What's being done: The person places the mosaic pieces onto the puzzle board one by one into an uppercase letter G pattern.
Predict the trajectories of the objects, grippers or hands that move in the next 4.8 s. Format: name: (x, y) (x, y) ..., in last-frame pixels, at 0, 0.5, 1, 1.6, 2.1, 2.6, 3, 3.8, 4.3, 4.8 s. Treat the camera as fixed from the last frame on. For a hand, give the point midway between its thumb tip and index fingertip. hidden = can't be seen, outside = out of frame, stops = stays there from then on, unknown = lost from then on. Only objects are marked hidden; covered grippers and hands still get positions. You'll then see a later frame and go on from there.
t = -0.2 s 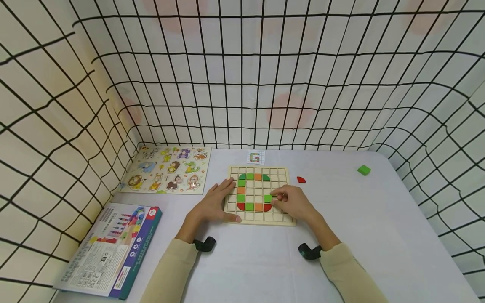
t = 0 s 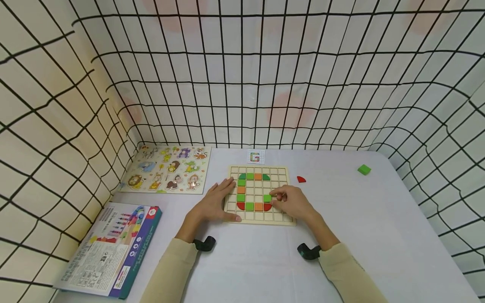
red quarter-circle mosaic tile: (301, 179) (301, 179) (301, 179) (301, 179) (300, 181) (298, 183) (287, 185) (267, 187) (267, 190) (267, 191)
right hand: (273, 199) (277, 196) (294, 187) (305, 179) (303, 182) (300, 185) (290, 186) (269, 188) (269, 190) (273, 190)

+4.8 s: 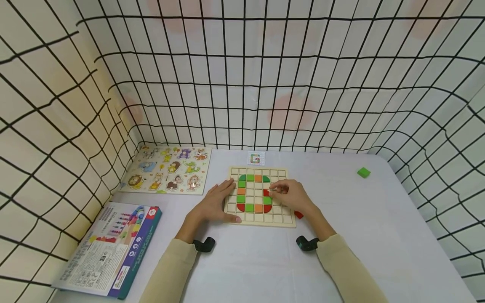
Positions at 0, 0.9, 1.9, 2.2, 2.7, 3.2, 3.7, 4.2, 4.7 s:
red quarter-circle mosaic tile: (299, 215) (299, 215) (300, 209) (299, 206) (290, 196) (278, 191) (265, 191) (259, 192) (259, 192)
right hand: (273, 191) (304, 207) (307, 211) (306, 208) (296, 198) (283, 193) (269, 191) (264, 192) (263, 192)

